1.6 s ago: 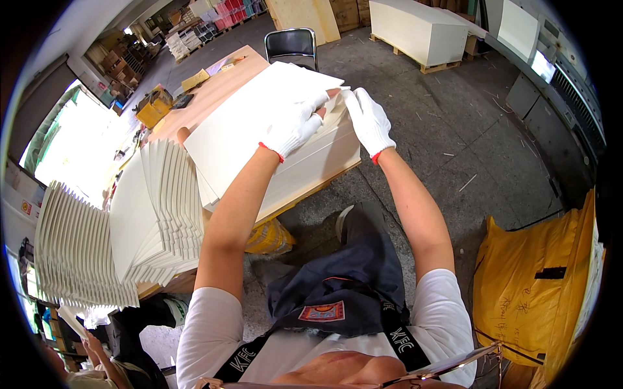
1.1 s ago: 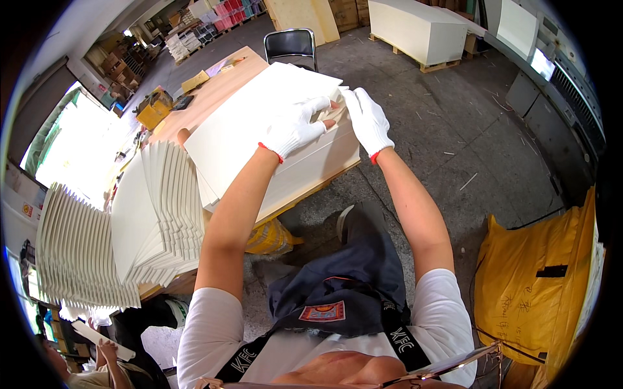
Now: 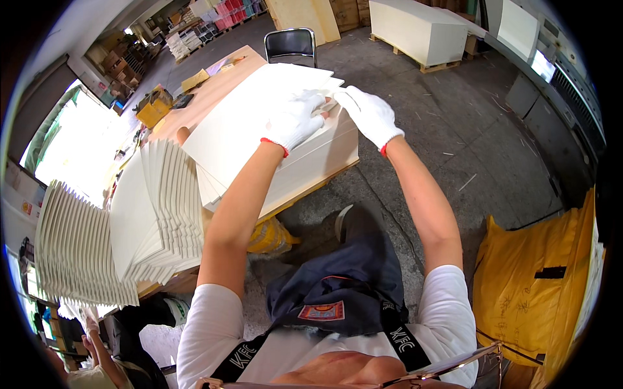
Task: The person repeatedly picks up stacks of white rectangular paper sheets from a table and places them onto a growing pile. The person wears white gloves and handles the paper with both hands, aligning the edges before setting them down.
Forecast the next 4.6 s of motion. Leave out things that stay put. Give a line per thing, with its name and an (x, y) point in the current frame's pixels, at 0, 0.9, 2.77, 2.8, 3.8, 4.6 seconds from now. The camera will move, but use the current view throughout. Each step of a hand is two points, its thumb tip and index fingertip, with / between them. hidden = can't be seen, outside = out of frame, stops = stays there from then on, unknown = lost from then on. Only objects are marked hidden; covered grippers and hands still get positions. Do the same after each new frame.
batch of white paper sheets: (255, 119) (254, 118) (253, 119) (252, 119) (282, 141) (153, 176)
left hand: (322, 114)/(326, 100) (329, 120)/(331, 107) (326, 123)/(335, 105) (326, 122)/(336, 103) (235, 211)/(255, 195) (127, 260)/(122, 245)
right hand: (338, 96)/(347, 103) (346, 93)/(347, 100) (346, 91)/(352, 103) (348, 90)/(355, 100) (328, 149)/(325, 147) (189, 163)/(186, 153)

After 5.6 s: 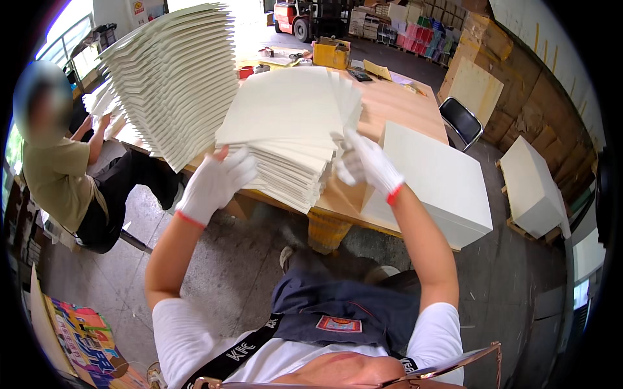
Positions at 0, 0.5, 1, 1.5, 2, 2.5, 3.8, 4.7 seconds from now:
left hand: (226, 149)/(237, 145) (216, 149)/(209, 144) (137, 355)/(227, 369) (381, 346)/(446, 352) (377, 188)/(377, 158) (375, 185)/(381, 162) (476, 215)/(481, 203) (478, 209)/(484, 203)
right hand: (344, 133)/(340, 144) (350, 139)/(359, 143) (385, 222)/(389, 225) (471, 246)/(466, 249) (485, 235)/(491, 233) (484, 230)/(489, 232) (502, 207)/(491, 210) (498, 207)/(489, 213)

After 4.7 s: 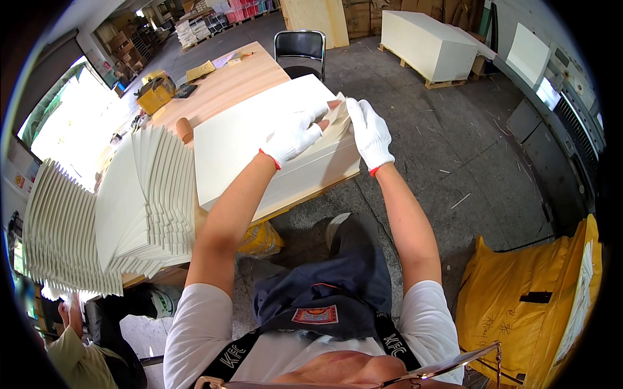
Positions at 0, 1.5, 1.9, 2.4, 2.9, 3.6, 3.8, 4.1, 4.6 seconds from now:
left hand: (330, 126)/(334, 113) (323, 125)/(331, 105) (335, 130)/(338, 110) (328, 123)/(335, 119) (333, 137)/(335, 120) (335, 133)/(336, 120) (335, 136)/(336, 121) (330, 129)/(336, 119) (335, 138)/(336, 123)
right hand: (352, 102)/(355, 113) (352, 108)/(357, 118) (354, 108)/(352, 115) (346, 120)/(359, 118) (356, 107)/(354, 116) stops

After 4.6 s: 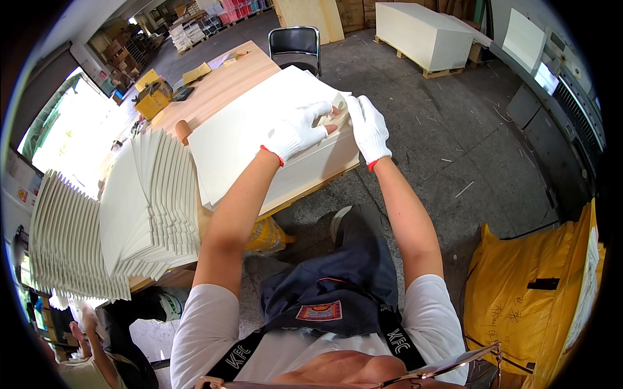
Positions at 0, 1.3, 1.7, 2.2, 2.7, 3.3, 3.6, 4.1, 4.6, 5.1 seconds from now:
right hand: (350, 99)/(354, 111) (352, 99)/(350, 109) (349, 100)/(351, 108) (349, 100)/(352, 110) (350, 100)/(354, 111) (350, 100)/(355, 113) (350, 101)/(354, 113) (332, 144)/(342, 119) (333, 144)/(343, 116) (338, 114)/(353, 111)

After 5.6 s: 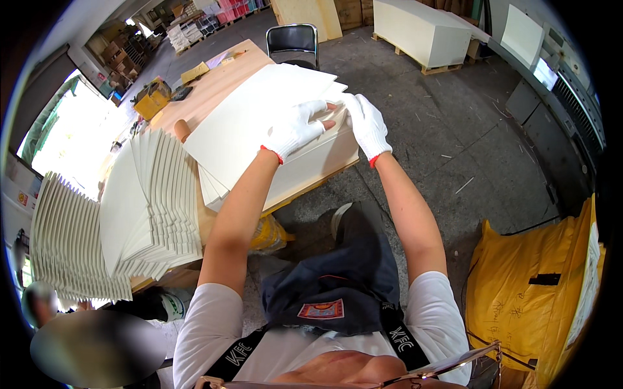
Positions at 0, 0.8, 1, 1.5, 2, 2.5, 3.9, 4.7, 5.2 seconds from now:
batch of white paper sheets: (256, 121) (256, 120) (256, 121) (257, 120) (256, 121) (256, 122) (274, 128) (118, 162) (125, 195)
left hand: (329, 123)/(331, 108) (331, 122)/(333, 112) (332, 124)/(334, 111) (330, 123)/(334, 113) (328, 121)/(333, 110) (330, 130)/(339, 114) (224, 208)/(254, 194) (112, 248)/(106, 234) (111, 229)/(113, 225)
right hand: (350, 97)/(349, 108) (350, 97)/(351, 107) (350, 97)/(351, 107) (349, 98)/(354, 109) (348, 98)/(353, 111) (350, 98)/(354, 110) (308, 142)/(304, 141) (154, 168)/(156, 161) (132, 187)/(146, 191)

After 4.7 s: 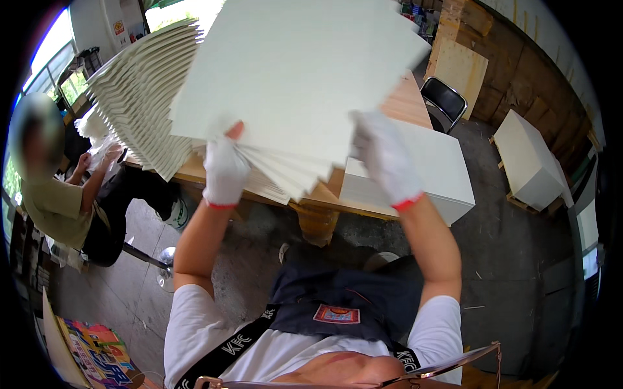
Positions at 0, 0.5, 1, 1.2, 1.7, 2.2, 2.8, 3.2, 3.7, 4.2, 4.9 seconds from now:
batch of white paper sheets: (292, 73) (256, 100) (256, 102) (263, 102) stops
batch of white paper sheets: (426, 160) (426, 160) (426, 160) (426, 160) (426, 160) (455, 167) (466, 167) (466, 167) (467, 168) (467, 168) (473, 171)
left hand: (232, 129)/(233, 113) (230, 114)/(231, 113) (227, 114)/(228, 109) (200, 142)/(208, 132) (408, 207)/(418, 194) (449, 181)/(451, 178) (455, 191)/(459, 182) (454, 186)/(459, 180) (454, 192)/(457, 185) (454, 187)/(458, 184) (452, 197)/(466, 190)
right hand: (357, 114)/(351, 109) (293, 103)/(291, 116) (296, 100)/(295, 111) (319, 128)/(303, 138) (463, 216)/(456, 228) (462, 193)/(470, 200) (479, 181)/(469, 189) (477, 181)/(470, 190) (478, 183)/(470, 190) (476, 182)/(469, 191) (483, 188)/(476, 195)

